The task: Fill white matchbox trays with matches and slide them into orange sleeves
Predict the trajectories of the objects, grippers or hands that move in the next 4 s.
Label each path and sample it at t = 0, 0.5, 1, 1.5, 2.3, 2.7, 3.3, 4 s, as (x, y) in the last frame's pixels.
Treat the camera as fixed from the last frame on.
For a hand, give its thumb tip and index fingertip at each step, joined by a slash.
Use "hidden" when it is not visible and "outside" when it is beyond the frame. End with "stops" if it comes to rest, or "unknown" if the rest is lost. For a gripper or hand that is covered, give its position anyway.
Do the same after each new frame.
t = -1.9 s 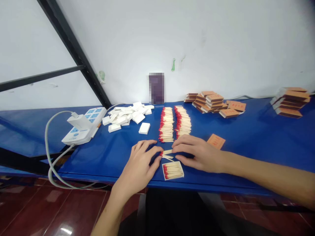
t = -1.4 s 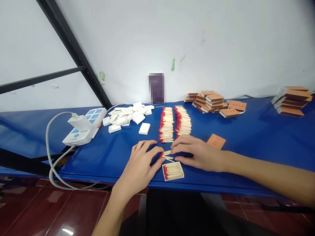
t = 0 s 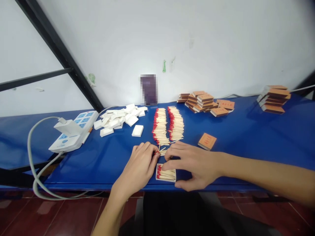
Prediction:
right hand: (177, 186)/(164, 172) (177, 168)/(169, 165) (172, 163)/(159, 153) (171, 171)/(158, 157) (173, 160)/(162, 154) (172, 160)/(162, 154) (172, 161)/(160, 152) (176, 169)/(161, 159)

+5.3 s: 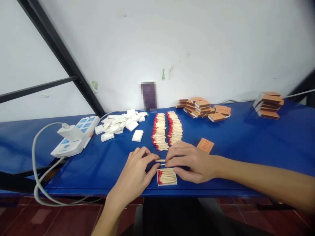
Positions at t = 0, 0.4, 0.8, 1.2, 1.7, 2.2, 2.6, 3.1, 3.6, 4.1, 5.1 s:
small bunch of red-tipped matches: (160, 161) (159, 162) (159, 161) (159, 161) (158, 162) (158, 162) (159, 161) (158, 161) (163, 164) (167, 172) hidden
left hand: (157, 162)/(161, 161) (154, 160)/(154, 165) (153, 159)/(153, 164) (153, 159)/(154, 164) (154, 161)/(155, 165) (154, 161)/(154, 166) (153, 160)/(155, 165) (154, 160)/(155, 166) (157, 165)/(157, 170) (161, 176)/(162, 175) (162, 187)/(163, 160)
right hand: (174, 170)/(167, 170) (177, 190)/(165, 177) (176, 185)/(163, 172) (173, 184)/(163, 168) (172, 183)/(160, 167) (172, 181)/(161, 168) (171, 180)/(161, 168) (171, 180)/(161, 168) (177, 169)/(163, 158) (176, 169)/(167, 165) (172, 155)/(166, 151)

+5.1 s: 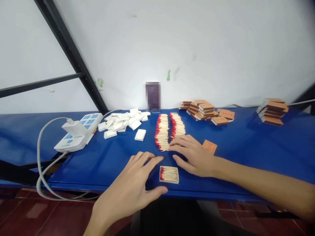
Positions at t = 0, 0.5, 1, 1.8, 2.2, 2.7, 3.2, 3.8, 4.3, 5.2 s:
few red-tipped matches: hidden hidden hidden (167, 149) (167, 149) (166, 151) (165, 154) (164, 158) (164, 161) (162, 157)
right hand: (175, 155)/(168, 152) (178, 154)/(170, 150) (178, 154)/(173, 150) (177, 149)/(178, 151) (176, 151)/(176, 152) (176, 153)/(172, 153) (177, 156)/(171, 156) (177, 155)/(172, 156) (176, 155)/(171, 156) (174, 159)/(177, 159)

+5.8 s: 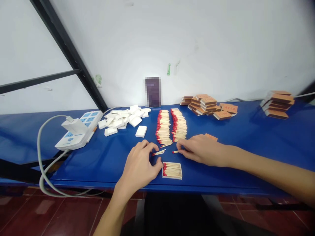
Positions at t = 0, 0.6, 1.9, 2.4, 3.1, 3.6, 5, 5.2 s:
white tray with matches: (172, 170) (172, 170) (171, 168) (170, 164) (172, 165) (174, 167) stops
orange matchbox sleeve: (211, 138) (211, 138) (211, 138) (211, 138) (211, 138) (211, 138) (210, 153) (203, 159)
few red-tipped matches: (159, 153) (164, 152) (171, 169) hidden hidden hidden hidden hidden
red-tipped match: (177, 151) (178, 150) (176, 150) (172, 155) (171, 159) hidden hidden hidden
left hand: (158, 156)/(159, 152) (159, 151)/(158, 157) (167, 174)/(168, 168) (167, 171)/(166, 162) (169, 171)/(162, 169) (171, 173)/(167, 172) (174, 174)/(177, 169) (174, 174)/(177, 169)
right hand: (180, 151)/(183, 152) (180, 150)/(179, 148) (181, 150)/(184, 151) (178, 154)/(180, 155) (175, 160)/(176, 160) (174, 165)/(173, 162) (219, 156)/(208, 149) (210, 164)/(205, 164)

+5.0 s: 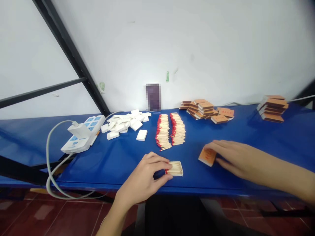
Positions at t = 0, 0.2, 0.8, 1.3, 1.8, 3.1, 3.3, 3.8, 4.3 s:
orange matchbox sleeve: (208, 156) (201, 161) (195, 163) (195, 167) (186, 178) (276, 111) (276, 112) (276, 106) (277, 100)
left hand: (173, 175)/(176, 171) (173, 176)/(176, 171) (178, 174)/(178, 161) (177, 175)/(177, 158) (192, 202)/(185, 161) (141, 145)/(143, 138) (141, 144)/(142, 133) (142, 144)/(141, 132) (141, 145)/(142, 137)
right hand: (217, 158)/(206, 152) (208, 166)/(203, 166) (194, 171)/(192, 164) (195, 174)/(191, 166) (189, 190)/(185, 184) (270, 115)/(273, 109) (270, 114)/(273, 113) unknown

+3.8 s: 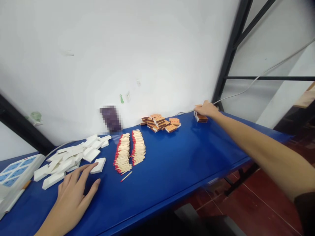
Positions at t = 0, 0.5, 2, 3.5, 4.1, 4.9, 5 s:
left hand: (97, 181)/(97, 165) (97, 182)/(100, 170) (130, 169)/(127, 173) (121, 182)/(123, 174) (120, 173)/(122, 177) (123, 174)/(124, 176) (123, 174)/(124, 176)

